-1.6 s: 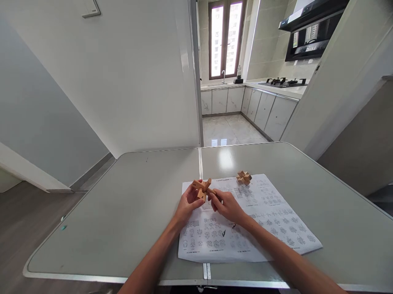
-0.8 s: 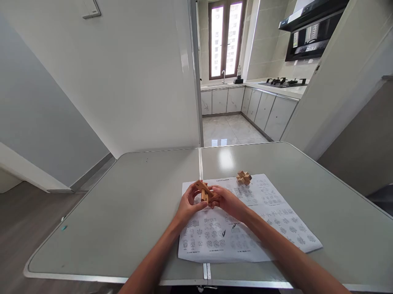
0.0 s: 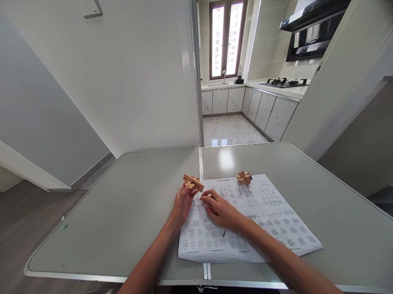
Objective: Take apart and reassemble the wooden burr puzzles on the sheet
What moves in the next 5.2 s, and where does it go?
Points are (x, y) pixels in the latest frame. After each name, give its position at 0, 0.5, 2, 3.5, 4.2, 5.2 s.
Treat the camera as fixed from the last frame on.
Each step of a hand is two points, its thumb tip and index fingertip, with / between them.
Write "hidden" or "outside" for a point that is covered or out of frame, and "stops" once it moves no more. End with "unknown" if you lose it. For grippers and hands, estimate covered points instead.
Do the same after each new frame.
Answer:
dark wooden notched puzzle piece: (191, 185) (192, 187) (203, 194) (202, 194) (201, 195) (204, 202)
dark wooden slotted puzzle piece: (195, 181) (198, 183) (212, 201) stops
dark wooden slotted puzzle piece: (193, 182) (197, 184) (206, 186) (219, 184) (216, 192) (215, 194)
left hand: (188, 185)/(194, 178) (189, 185)/(197, 180) (207, 194)/(210, 200) (204, 194)/(202, 202) (200, 195)/(197, 206) (204, 201)/(201, 209)
right hand: (209, 208)/(199, 201) (209, 206)/(205, 201) (213, 193)/(213, 193) (222, 189)/(220, 185) (221, 199)/(215, 186) (217, 197)/(214, 195)

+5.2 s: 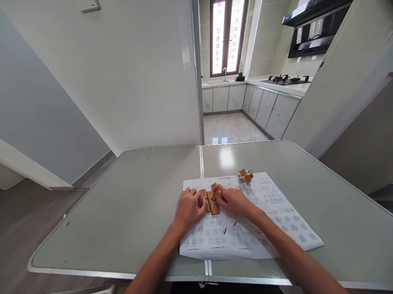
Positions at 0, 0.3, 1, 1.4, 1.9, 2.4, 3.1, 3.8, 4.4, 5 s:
dark wooden notched puzzle piece: (204, 199) (204, 201) (191, 196) (183, 193) stops
dark wooden slotted puzzle piece: (213, 203) (209, 202) (195, 194) (189, 188) stops
dark wooden slotted puzzle piece: (216, 191) (215, 197) (199, 190) (193, 184) stops
light wooden burr puzzle: (246, 176) (246, 176) (246, 176) (246, 176) (246, 176) (246, 176) (246, 176) (241, 172) (210, 192) (206, 192)
left hand: (204, 198)/(202, 207) (220, 216)/(213, 188) (204, 194)/(196, 181) (207, 199)/(210, 193) (207, 200)/(210, 197) (212, 204)/(214, 203) (213, 208)/(218, 205) (213, 209)/(218, 208) (213, 202)/(204, 181) (214, 202)/(203, 182)
right hand: (217, 194)/(215, 193) (215, 197)/(213, 196) (213, 198)/(208, 192) (213, 199)/(209, 194) (213, 200)/(210, 200) (215, 202)/(212, 204) (224, 183)/(225, 175) (231, 178)/(235, 168) (218, 185)/(220, 194) (214, 190)/(214, 195)

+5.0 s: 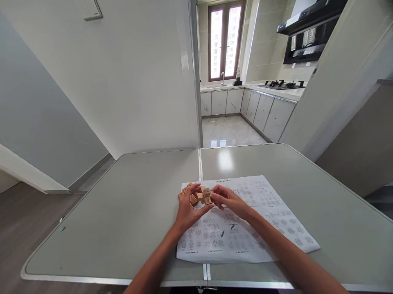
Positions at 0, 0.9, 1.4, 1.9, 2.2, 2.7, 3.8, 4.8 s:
right hand: (212, 194)/(212, 198) (212, 193)/(215, 196) (211, 195)/(212, 197) (213, 193)/(213, 195) (213, 191)/(212, 191) (211, 198)/(212, 208) (206, 202)/(208, 203) (213, 196)/(209, 192)

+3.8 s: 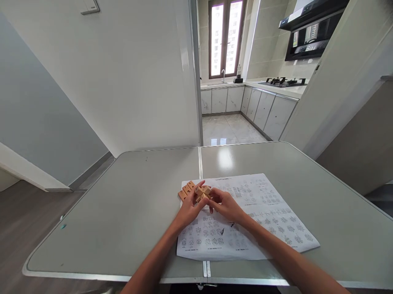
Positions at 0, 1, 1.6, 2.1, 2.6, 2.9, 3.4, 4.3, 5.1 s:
light wooden burr puzzle: (204, 194) (205, 194) (205, 193) (208, 197) (207, 192) (199, 187) (200, 191) (207, 196) (207, 199)
left hand: (207, 198)/(206, 181) (211, 201)/(206, 183) (206, 196)/(210, 186) (208, 197)/(210, 188) (198, 187)/(202, 187) (200, 188)/(197, 181) (209, 197)/(200, 183) (214, 209)/(207, 190) (208, 201)/(205, 189)
right hand: (205, 200)/(207, 201) (212, 194)/(208, 190) (212, 193)/(209, 189) (206, 213)/(202, 190) (209, 200)/(212, 184) (207, 206)/(209, 189) (208, 200)/(208, 185) (212, 194)/(210, 192) (213, 190)/(213, 197)

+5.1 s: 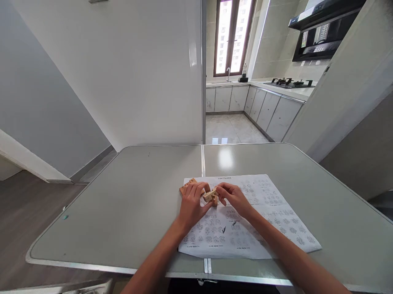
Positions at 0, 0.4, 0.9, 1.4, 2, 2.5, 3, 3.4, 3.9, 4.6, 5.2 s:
dark wooden slotted puzzle piece: (193, 181) (193, 181) (193, 181) (193, 181) (199, 189) (198, 188) (199, 191) (200, 193) (199, 191) stops
left hand: (211, 198)/(209, 186) (209, 197)/(205, 179) (211, 202)/(207, 181) (211, 202)/(209, 186) (203, 190)/(202, 182) (200, 190)/(199, 180) (198, 190)/(200, 183) (196, 189)/(199, 183) (196, 190)/(201, 183) (210, 211)/(212, 219) (210, 211)/(212, 220)
right hand: (217, 187)/(216, 194) (225, 178)/(220, 185) (222, 185)/(221, 193) (220, 187)/(219, 191) (215, 193)/(215, 188) (211, 207)/(208, 184) (211, 200)/(207, 185) (213, 198)/(208, 184) (214, 195)/(210, 185) (218, 210)/(218, 215) (218, 210)/(218, 215)

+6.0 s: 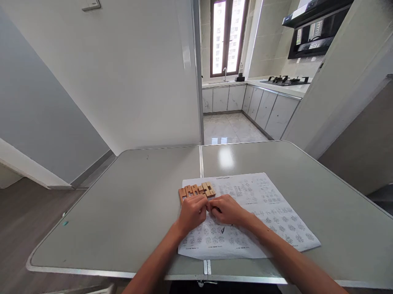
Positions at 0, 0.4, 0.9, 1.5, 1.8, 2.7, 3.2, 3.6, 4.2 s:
dark wooden notched puzzle piece: (182, 195) (184, 196) (186, 198) (186, 198) (187, 197) (186, 194) (190, 197) (208, 200) hidden
dark wooden slotted puzzle piece: (189, 192) (190, 193) (191, 195) (191, 196) (191, 196) (190, 193) (194, 193) (213, 198) (237, 201)
dark wooden slotted puzzle piece: (195, 190) (195, 190) (197, 193) (196, 192) (196, 192) (195, 190) (199, 189) (219, 193) (243, 198)
left hand: (202, 205)/(207, 212) (198, 192)/(196, 184) (199, 205)/(194, 183) (199, 204)/(195, 183) (199, 201)/(195, 184) (197, 198)/(193, 180) (202, 199)/(196, 179) (222, 207)/(217, 180) (252, 213)/(244, 180)
right hand: (215, 209)/(215, 215) (216, 209)/(216, 214) (215, 209)/(216, 214) (215, 209)/(216, 214) (215, 208)/(216, 214) (215, 209)/(215, 214) (216, 203)/(215, 208) (213, 189)/(210, 189) (230, 192)/(231, 197)

